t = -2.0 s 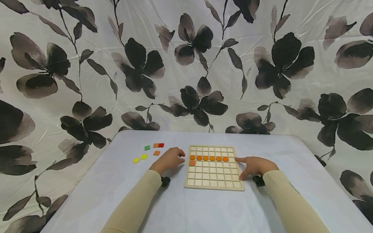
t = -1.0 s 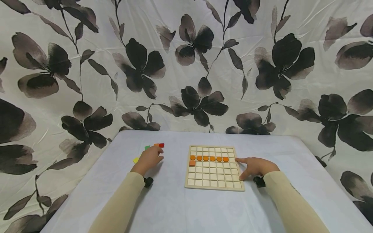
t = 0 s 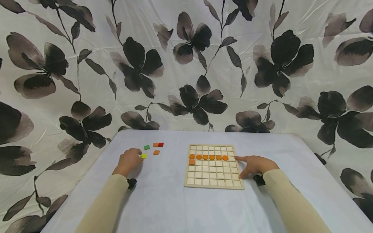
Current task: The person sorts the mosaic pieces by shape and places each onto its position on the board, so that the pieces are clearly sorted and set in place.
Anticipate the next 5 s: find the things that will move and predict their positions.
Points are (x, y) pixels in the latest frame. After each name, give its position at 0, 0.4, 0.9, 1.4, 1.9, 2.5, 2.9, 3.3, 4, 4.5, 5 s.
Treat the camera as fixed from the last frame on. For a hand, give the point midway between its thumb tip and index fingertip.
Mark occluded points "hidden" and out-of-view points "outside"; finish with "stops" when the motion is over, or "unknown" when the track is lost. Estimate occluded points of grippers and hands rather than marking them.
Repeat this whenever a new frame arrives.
yellow square tile: hidden hidden (138, 159) (137, 159) (137, 159) (147, 155) (154, 154) (162, 155) (176, 156) (184, 157) (190, 158)
left hand: (137, 157) (134, 159) (132, 160) (130, 160) (131, 160) (142, 157) (150, 155) (158, 155) (172, 157) (179, 158) (185, 158)

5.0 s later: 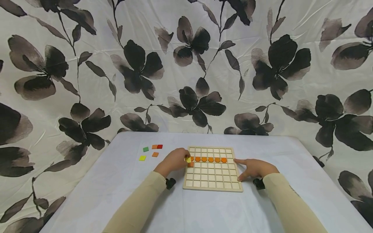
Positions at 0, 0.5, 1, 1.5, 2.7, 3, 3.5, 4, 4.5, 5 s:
yellow square tile: (189, 160) (193, 162) (196, 164) stops
left hand: (184, 160) (189, 161) (192, 162) (192, 161) (193, 164) (192, 163) (184, 160) (175, 158) (166, 156) (154, 155)

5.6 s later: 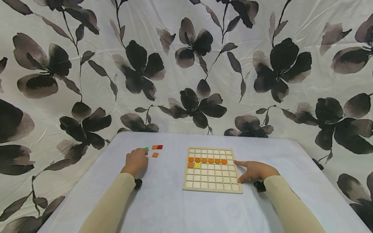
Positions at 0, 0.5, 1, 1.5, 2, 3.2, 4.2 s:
yellow square tile: (143, 158) (143, 158) (145, 157) (146, 156) (147, 156) (173, 158) (193, 163)
left hand: (143, 157) (139, 157) (139, 158) (138, 159) (142, 158) (168, 158) (188, 163)

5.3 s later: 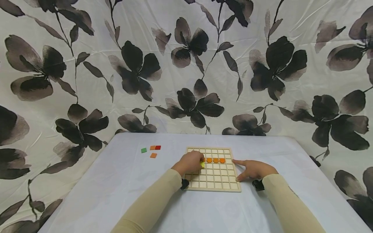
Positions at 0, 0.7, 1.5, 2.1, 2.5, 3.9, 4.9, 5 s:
left hand: (197, 163) (197, 161) (198, 164) (193, 159) (186, 158) (153, 152) (149, 153) (149, 154)

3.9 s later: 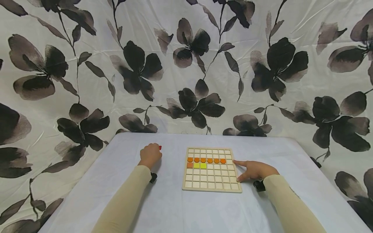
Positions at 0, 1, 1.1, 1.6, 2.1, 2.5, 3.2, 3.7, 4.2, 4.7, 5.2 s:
orange square tile: hidden hidden hidden hidden (164, 154) (177, 155) (189, 159) (198, 161) (203, 162) (207, 164) (210, 164)
left hand: (154, 152) (150, 153) (149, 153) (149, 155) (159, 157) (171, 156) (184, 160) (192, 162) (198, 161) (202, 162) (204, 165)

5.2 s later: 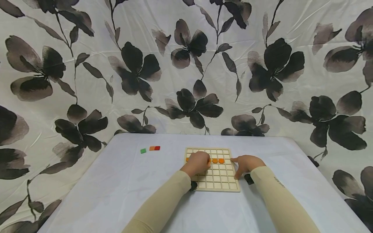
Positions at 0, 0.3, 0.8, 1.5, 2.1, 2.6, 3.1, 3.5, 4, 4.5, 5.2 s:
left hand: (203, 165) (204, 165) (203, 163) (203, 165) (203, 165) (201, 161) (194, 158) (183, 153) (170, 151) (157, 149) (142, 148)

